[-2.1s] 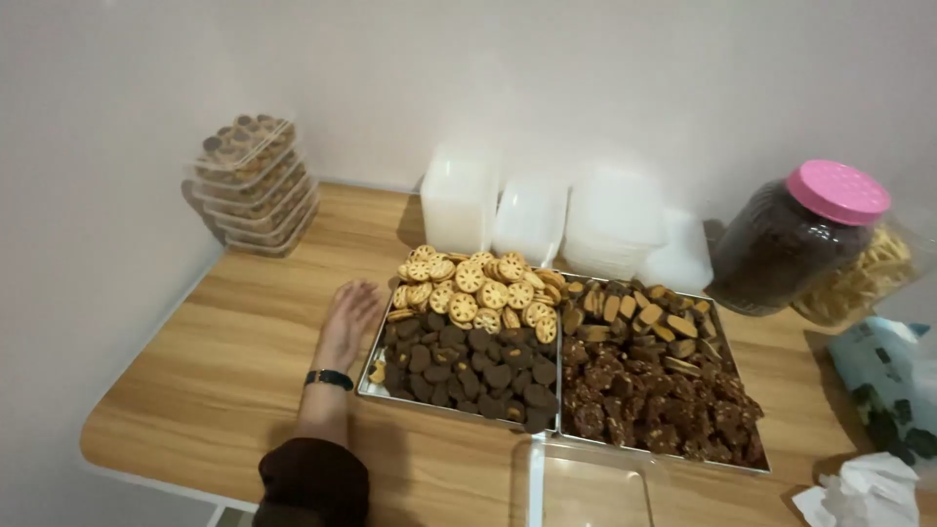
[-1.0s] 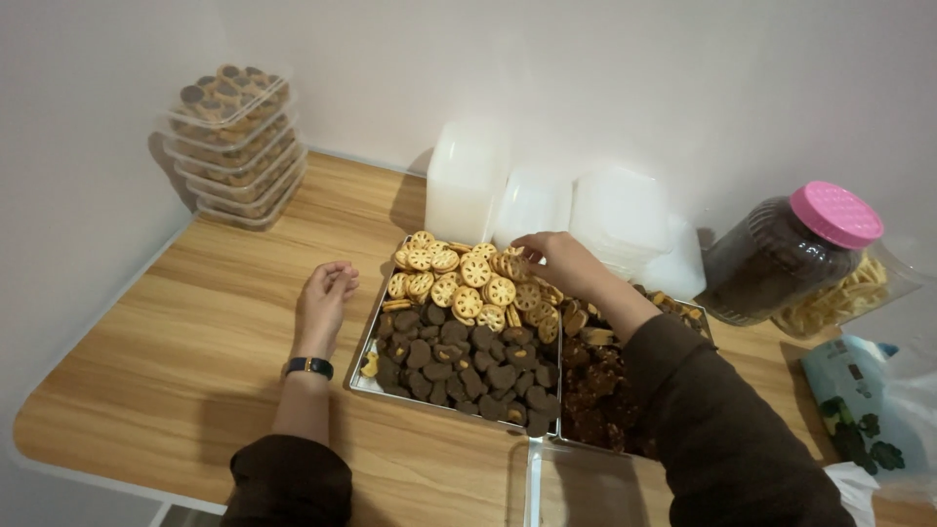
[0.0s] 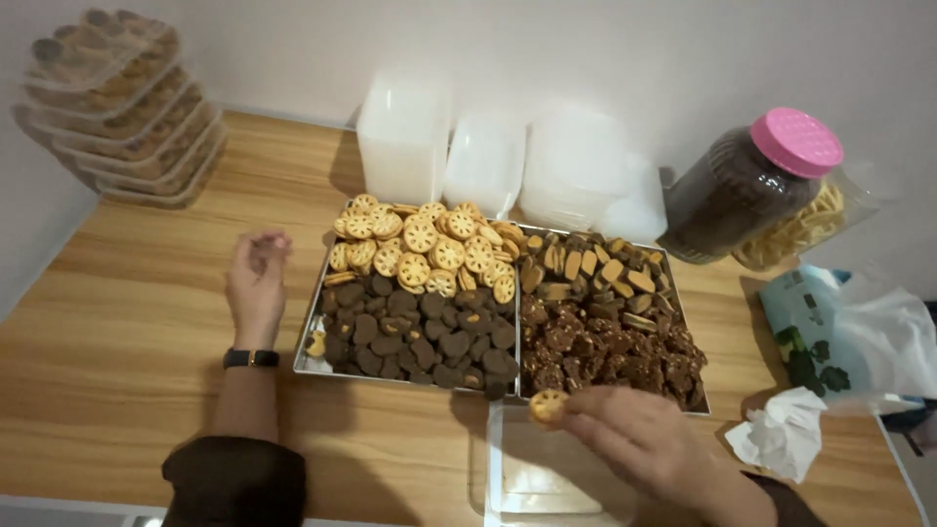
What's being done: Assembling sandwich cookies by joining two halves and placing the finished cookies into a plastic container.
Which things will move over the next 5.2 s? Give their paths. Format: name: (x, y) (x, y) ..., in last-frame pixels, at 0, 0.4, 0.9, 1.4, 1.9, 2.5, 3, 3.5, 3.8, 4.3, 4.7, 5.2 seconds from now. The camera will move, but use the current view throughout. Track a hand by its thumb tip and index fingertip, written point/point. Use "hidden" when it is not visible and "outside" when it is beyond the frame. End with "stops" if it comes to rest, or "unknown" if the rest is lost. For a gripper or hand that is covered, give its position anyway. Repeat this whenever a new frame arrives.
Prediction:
round golden flower-pattern sandwich cookie: (549, 407) (581, 398) (571, 414) (576, 393) (570, 393) (567, 397) (563, 393) (546, 465) (533, 490) (533, 491) (520, 488) (504, 490)
left hand: (282, 239)/(280, 233) (555, 395)/(567, 370) (567, 420)/(578, 386) (580, 416)/(574, 379) (570, 400)/(569, 385) (568, 404)/(567, 393) (565, 401)/(562, 386) (539, 376)/(525, 350) (526, 359)/(509, 329) (476, 326)/(461, 300) (351, 279)/(331, 265) (320, 274)/(300, 263)
right hand: (575, 433)/(568, 417) (588, 425)/(605, 416) (576, 447)/(592, 417) (580, 414)/(579, 380) (575, 410)/(568, 383) (575, 410)/(566, 391) (571, 414)/(572, 380) (552, 472)/(540, 455) (539, 497)/(523, 486) (549, 495)/(520, 465) (534, 498)/(505, 471) (516, 502)/(493, 475)

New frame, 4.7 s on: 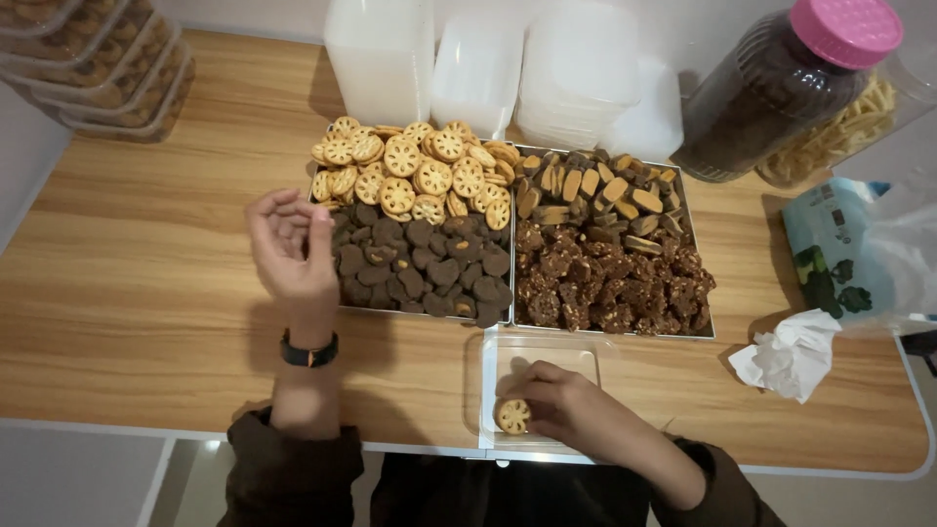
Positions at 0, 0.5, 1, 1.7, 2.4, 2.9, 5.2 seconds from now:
crumpled white tissue: (789, 354) (789, 354) (789, 354) (799, 347) (733, 362) stops
left hand: (321, 210)/(298, 195) (288, 206)/(263, 194) (219, 214)/(262, 218) (262, 213)/(217, 203) (402, 183)/(400, 167) (442, 135)/(442, 144) (567, 370)/(578, 325)
right hand: (527, 425)/(498, 400) (509, 428)/(486, 404) (560, 402)/(561, 379) (763, 371)/(780, 346) (746, 363)/(789, 345) (793, 365)/(832, 336) (626, 430)/(626, 390)

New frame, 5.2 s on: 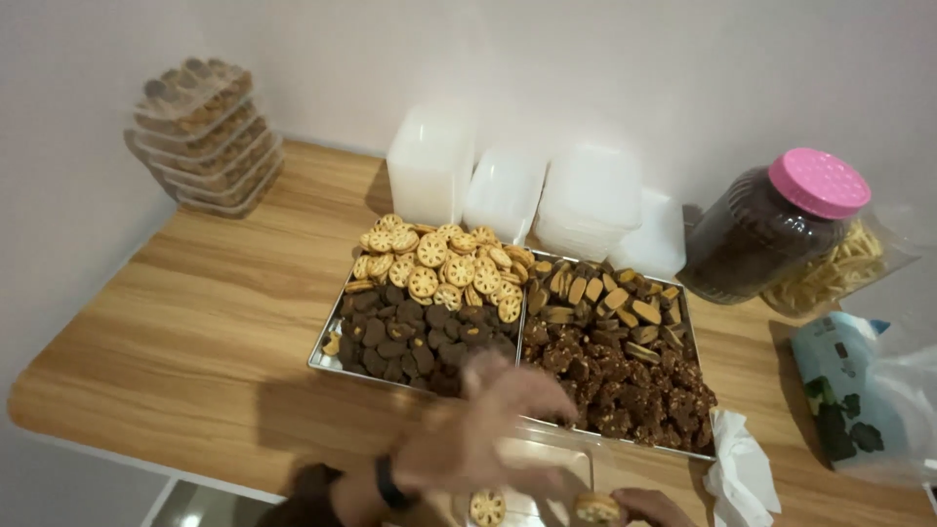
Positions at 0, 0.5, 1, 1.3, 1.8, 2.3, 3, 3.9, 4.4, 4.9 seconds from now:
round golden flower-pattern sandwich cookie: (596, 508) (532, 465) (490, 460) stops
left hand: (547, 444)/(561, 404) (288, 252)/(260, 233) (290, 254)/(265, 234) (290, 255)/(267, 233) (294, 254)/(273, 234) (290, 256)/(269, 235) (326, 244)/(347, 232) (327, 243)/(348, 234) (335, 246)/(353, 240) (333, 247)/(351, 242)
right hand: outside/(623, 492) (545, 474)/(541, 447) (501, 460)/(494, 441) (505, 466)/(497, 436) (495, 467)/(490, 442) (788, 464)/(781, 453) (782, 435)/(804, 419) (762, 467)/(801, 430) (524, 511)/(522, 450) (504, 504)/(501, 434)

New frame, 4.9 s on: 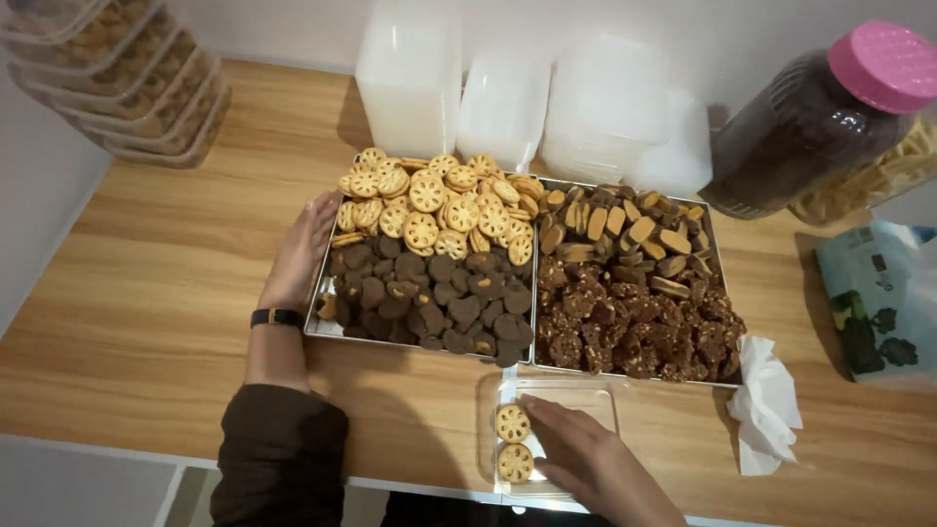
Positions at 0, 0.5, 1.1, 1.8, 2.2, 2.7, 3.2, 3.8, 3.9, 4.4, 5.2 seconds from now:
round golden flower-pattern sandwich cookie: (515, 463) (515, 463) (515, 463) (508, 458) (506, 442) stops
round golden flower-pattern sandwich cookie: hidden hidden hidden hidden hidden hidden hidden (429, 192) (430, 193) (472, 253) (561, 431)
right hand: (532, 469)/(523, 399) (527, 470)/(512, 420) (531, 452)/(517, 424) (526, 493)/(512, 463) (523, 482)/(509, 449) (593, 469)/(559, 428) (499, 228)/(486, 212) (442, 204)/(425, 179) (442, 209)/(426, 182) (488, 256)/(487, 248) (589, 458)/(575, 431)

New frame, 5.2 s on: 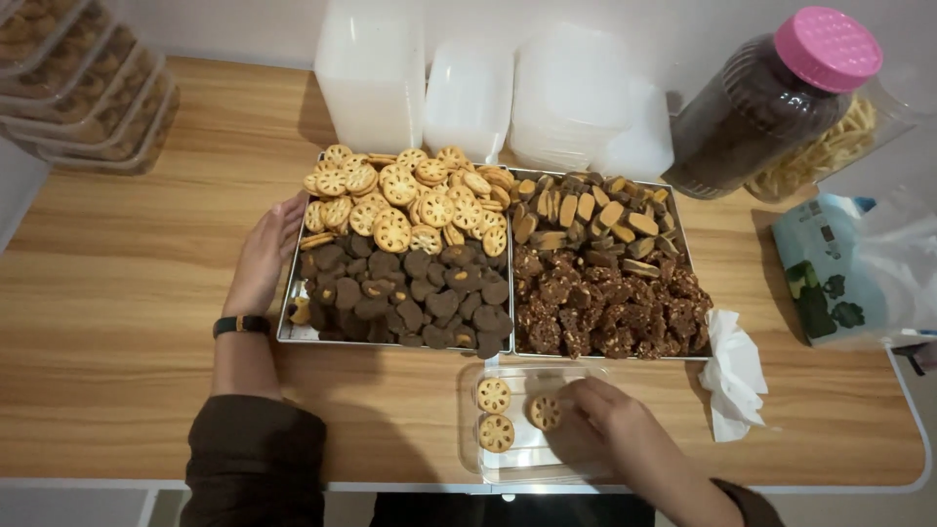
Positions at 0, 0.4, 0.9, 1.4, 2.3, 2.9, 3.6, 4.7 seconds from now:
round golden flower-pattern sandwich cookie: (546, 413) (553, 398) (543, 398) (530, 396) stops
right hand: (575, 437)/(559, 412) (582, 457)/(552, 418) (568, 456)/(543, 409) (565, 454)/(537, 410) (546, 458)/(523, 407) (550, 454)/(524, 409) (547, 447)/(525, 406) (450, 214)/(437, 191)

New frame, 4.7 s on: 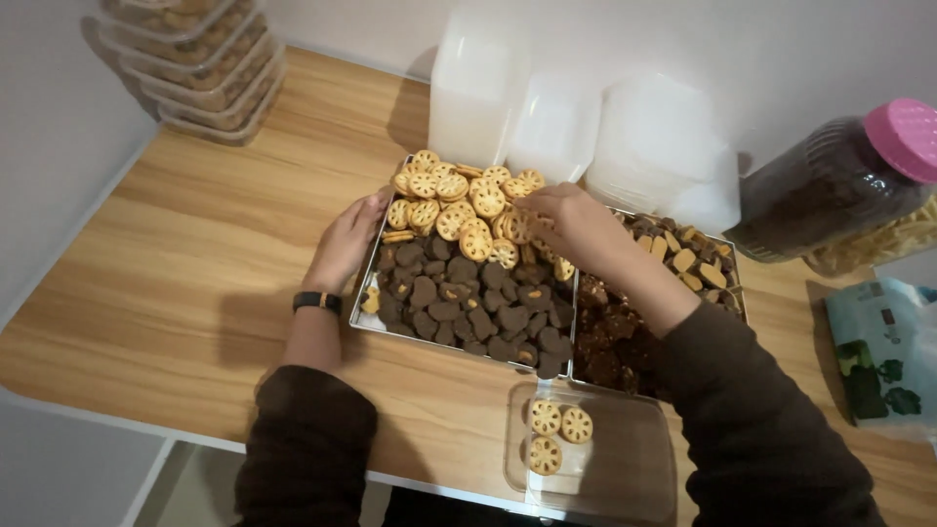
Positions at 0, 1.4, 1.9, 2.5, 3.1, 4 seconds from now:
round golden flower-pattern sandwich cookie: hidden (621, 407) (616, 480) (609, 471) (615, 427) (614, 421)
right hand: (531, 235)/(522, 211) (626, 418)/(624, 412) (615, 488)/(614, 472) (601, 501)/(618, 480) (619, 462)/(615, 427) (592, 469)/(578, 439)

